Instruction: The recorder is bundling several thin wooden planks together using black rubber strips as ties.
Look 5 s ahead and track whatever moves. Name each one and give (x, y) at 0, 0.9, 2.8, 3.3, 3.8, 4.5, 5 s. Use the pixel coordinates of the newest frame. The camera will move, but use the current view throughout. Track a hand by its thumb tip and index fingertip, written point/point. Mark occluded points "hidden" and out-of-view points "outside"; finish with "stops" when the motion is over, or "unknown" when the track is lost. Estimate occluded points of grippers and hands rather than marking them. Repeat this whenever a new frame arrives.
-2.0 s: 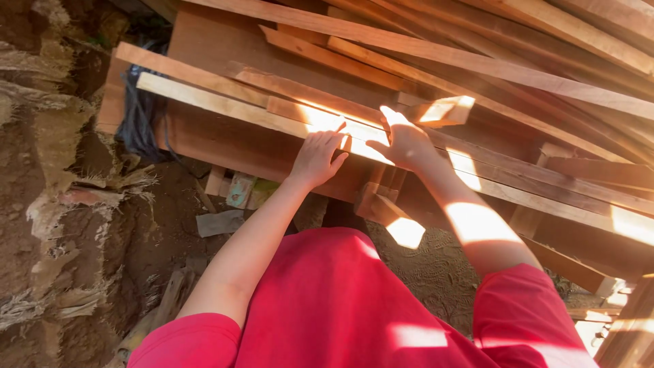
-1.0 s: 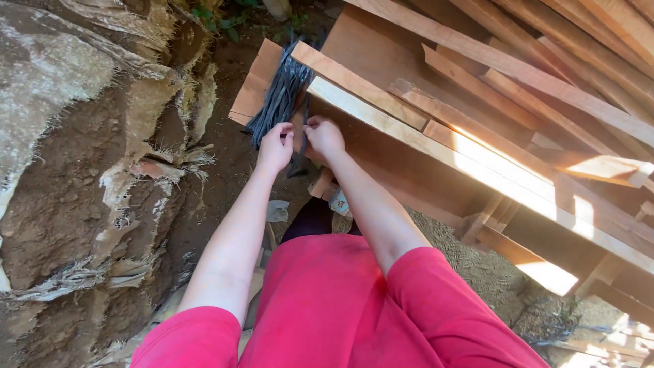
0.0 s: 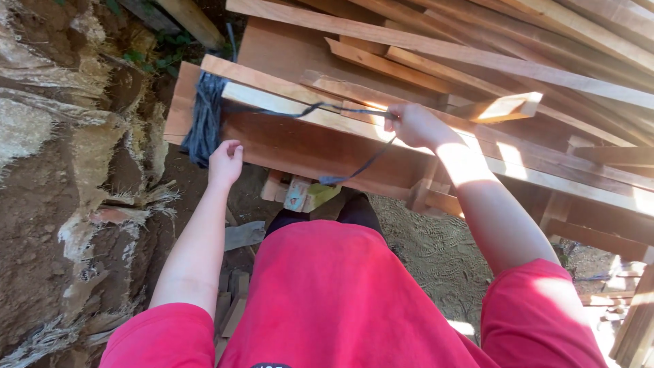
black rubber strip: (358, 111) (385, 114) (377, 110) (409, 98) (413, 105) (457, 74) (429, 124)
left hand: (241, 148)/(239, 145) (390, 152)/(389, 158) (374, 126)/(387, 115) (385, 122)/(396, 110) (421, 125)/(403, 114) (435, 125)/(429, 114) (398, 133)/(398, 134)
right hand: (396, 125)/(390, 132) (433, 138)/(433, 119) (415, 162)/(409, 148) (450, 125)/(441, 129) (438, 118)/(443, 99) (458, 76)/(448, 84) (437, 101)/(431, 117)

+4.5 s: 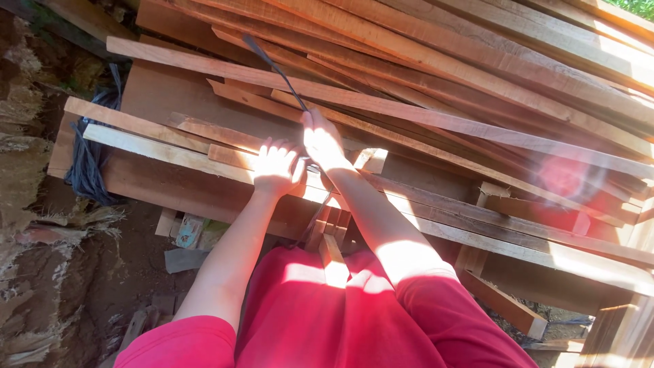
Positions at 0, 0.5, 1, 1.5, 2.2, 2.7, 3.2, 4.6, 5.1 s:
black rubber strip: (306, 112) (289, 161) (299, 173) (306, 178) (316, 183) (308, 182) (307, 182) (313, 169) (285, 139)
left hand: (304, 161)/(300, 149) (244, 173)/(246, 174) (271, 198)/(279, 192) (281, 198)/(286, 197) (285, 205)/(292, 202) (271, 196)/(283, 192) (272, 198)/(274, 196) (310, 188)/(315, 200) (312, 182)/(320, 190)
right hand: (303, 116)/(302, 122) (299, 138)/(306, 151) (295, 133)/(315, 151) (302, 135)/(313, 149) (315, 153)/(321, 153) (295, 137)/(313, 162) (302, 138)/(306, 147) (325, 156)/(326, 160) (281, 154)/(295, 176)

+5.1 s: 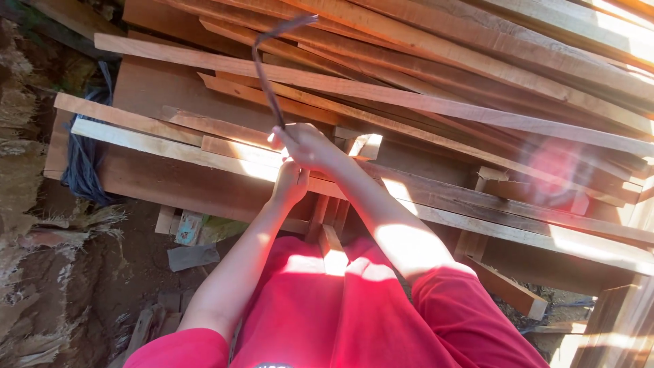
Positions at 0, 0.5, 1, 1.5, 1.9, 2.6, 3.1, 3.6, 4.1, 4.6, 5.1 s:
black rubber strip: (278, 114) (290, 139) (308, 128) (309, 140) (312, 150) (308, 165) (310, 156) (315, 155) (312, 161) (318, 162) (312, 162)
left hand: (308, 160)/(317, 168) (303, 153)/(303, 178) (307, 178)/(318, 175) (315, 135)/(309, 144) (314, 144)/(308, 138) (310, 152)/(300, 148) (308, 148)/(298, 144) (312, 154)/(309, 154) (307, 169)/(300, 186) (315, 153)/(312, 175) (308, 164)/(303, 183)
right hand: (273, 128)/(289, 153) (310, 151)/(306, 147) (307, 136)/(310, 135) (312, 150)/(312, 142) (308, 135)/(318, 138) (314, 158)/(311, 144) (317, 152)/(314, 145) (316, 118)/(312, 135) (314, 122)/(317, 133) (316, 114)/(309, 129) (313, 115)/(315, 127)

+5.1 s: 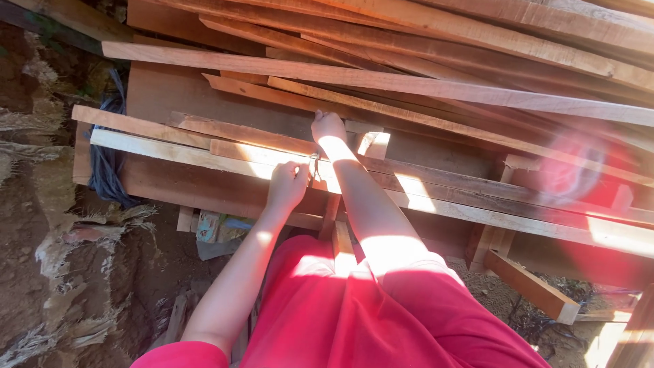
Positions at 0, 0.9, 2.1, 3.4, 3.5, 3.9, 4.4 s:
left hand: (309, 167)/(305, 187) (308, 150)/(307, 152) (310, 173)/(310, 178) (312, 171)/(310, 179) (310, 168)/(309, 180) (308, 175)/(314, 181) (308, 177)/(312, 182)
right hand: (316, 113)/(319, 125) (316, 112)/(315, 123) (312, 115)/(314, 126) (313, 108)/(310, 125) (316, 107)/(312, 124) (310, 149)/(327, 127) (310, 142)/(316, 141)

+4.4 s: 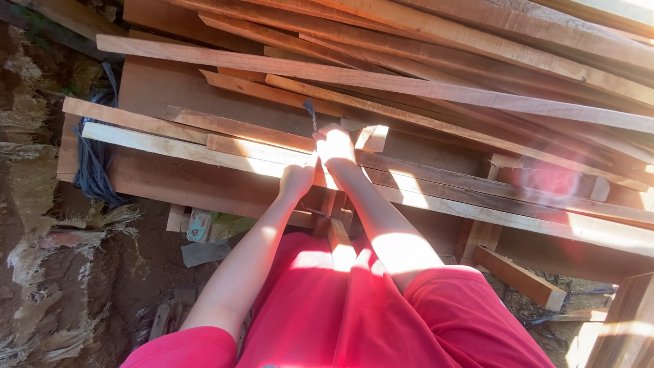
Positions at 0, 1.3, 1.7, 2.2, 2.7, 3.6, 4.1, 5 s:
black rubber strip: (316, 148) (313, 145) (315, 149) (314, 155) (318, 152) (317, 146) (313, 120) (317, 99)
left hand: (308, 171)/(311, 177) (312, 118)/(309, 123) (309, 156)/(304, 166) (310, 165)/(308, 181) (315, 169)/(316, 185) (310, 162)/(315, 174) (295, 71)/(293, 91) (323, 105)/(321, 106)
right hand: (311, 136)/(316, 136) (319, 126)/(318, 127) (314, 122)/(313, 127) (317, 118)/(311, 127) (314, 117)/(319, 121) (318, 115)/(315, 117) (313, 116)/(313, 123) (316, 122)/(312, 120)

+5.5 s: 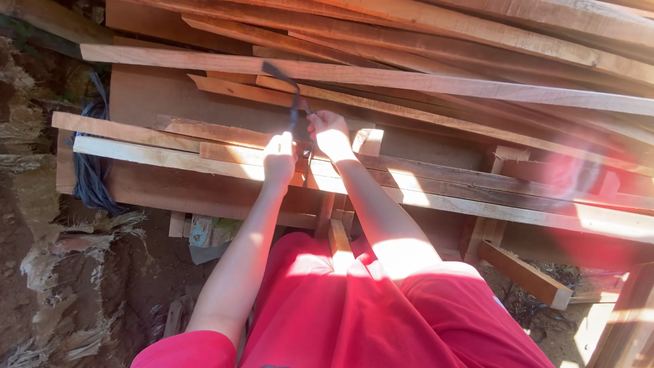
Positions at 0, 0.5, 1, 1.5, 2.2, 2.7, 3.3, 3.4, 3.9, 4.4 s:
black rubber strip: (300, 133) (311, 135) (309, 149) (309, 150) (308, 149) (305, 152) (302, 156) (310, 156) (304, 164) (305, 157)
left hand: (286, 131)/(292, 151) (309, 147)/(307, 149) (302, 155)/(293, 158) (306, 171)/(301, 181) (308, 156)/(303, 154) (304, 155)/(302, 163) (301, 152)/(300, 162) (305, 166)/(303, 177) (292, 150)/(298, 161) (293, 162)/(289, 161)
right hand: (312, 118)/(307, 124) (309, 131)/(315, 130) (311, 134)/(310, 133) (304, 129)/(306, 129) (305, 130)/(306, 129) (311, 127)/(304, 133) (309, 127)/(308, 129) (310, 132)/(317, 125) (312, 125)/(308, 135) (313, 122)/(312, 138)

